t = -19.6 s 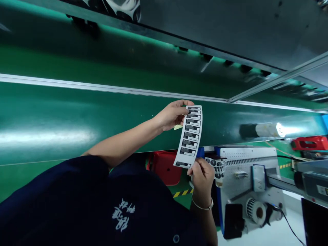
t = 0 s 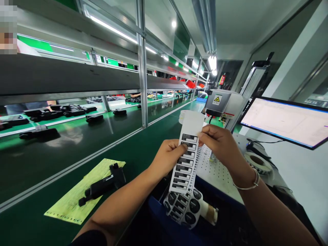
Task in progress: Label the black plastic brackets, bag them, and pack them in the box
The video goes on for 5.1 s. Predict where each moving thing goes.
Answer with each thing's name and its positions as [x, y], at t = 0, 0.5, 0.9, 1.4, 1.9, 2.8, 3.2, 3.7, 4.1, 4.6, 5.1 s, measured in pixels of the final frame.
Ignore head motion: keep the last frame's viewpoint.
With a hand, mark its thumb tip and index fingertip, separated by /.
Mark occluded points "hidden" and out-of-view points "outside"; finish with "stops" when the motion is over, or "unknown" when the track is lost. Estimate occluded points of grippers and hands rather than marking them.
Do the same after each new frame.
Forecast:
white strip of black rectangular labels: [187, 153] [192, 155] [194, 154] [196, 154] [197, 154] [198, 153] [198, 152] [198, 151] stops
left hand: [189, 145]/[189, 156] [192, 149]/[195, 157] [195, 152]/[197, 161] [195, 154]/[198, 163] [195, 155]/[196, 164] [196, 156]/[198, 164] [195, 155]/[198, 163] [194, 155]/[193, 166] [195, 157]/[190, 167] [194, 156]/[191, 166] [195, 159]/[195, 145]
right hand: [197, 134]/[200, 142] [199, 134]/[201, 142] [203, 133]/[204, 140] [205, 132]/[206, 139] [205, 132]/[205, 139] [206, 132]/[207, 139] [208, 130]/[208, 136] [209, 129]/[208, 135] stops

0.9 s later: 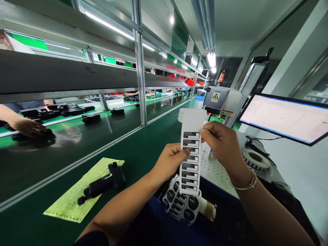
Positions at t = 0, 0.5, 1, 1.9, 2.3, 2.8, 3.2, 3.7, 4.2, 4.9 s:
white strip of black rectangular labels: [191, 152] [193, 151] [193, 151] [195, 150] [195, 149] [195, 148] [196, 147] [195, 146] [195, 145] [188, 154]
left hand: [192, 150]/[195, 158] [193, 152]/[195, 161] [192, 152]/[194, 162] [194, 153]/[196, 161] [192, 153]/[196, 160] [192, 153]/[190, 164] [192, 155]/[188, 165] [192, 154]/[189, 163] [192, 156]/[193, 143] [187, 149]/[187, 148]
right hand: [201, 130]/[201, 137] [202, 129]/[203, 136] [202, 129]/[203, 136] [204, 130]/[204, 136] [205, 127]/[206, 133] [206, 127]/[206, 132] [206, 126]/[206, 132] [206, 126]/[206, 131] [205, 125]/[205, 130] [201, 147]/[194, 147]

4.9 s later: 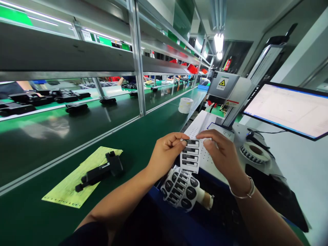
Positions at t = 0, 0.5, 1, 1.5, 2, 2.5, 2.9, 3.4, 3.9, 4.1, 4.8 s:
white strip of black rectangular labels: [190, 148] [189, 150] [191, 150] [190, 150] [191, 149] [193, 133] [195, 131] stops
left hand: [188, 141]/[188, 141] [188, 141]/[188, 140] [189, 142]/[189, 142] [189, 142]/[189, 142] [187, 140]/[190, 141] [184, 145]/[190, 140] [183, 148]/[189, 143] [184, 150]/[190, 144] [186, 151]/[190, 145] stops
right hand: [204, 140]/[196, 140] [199, 145]/[198, 150] [201, 144]/[198, 147] [202, 145]/[199, 146] [203, 147]/[199, 145] [201, 151]/[198, 149] [199, 149]/[198, 150] [200, 149]/[197, 152] stops

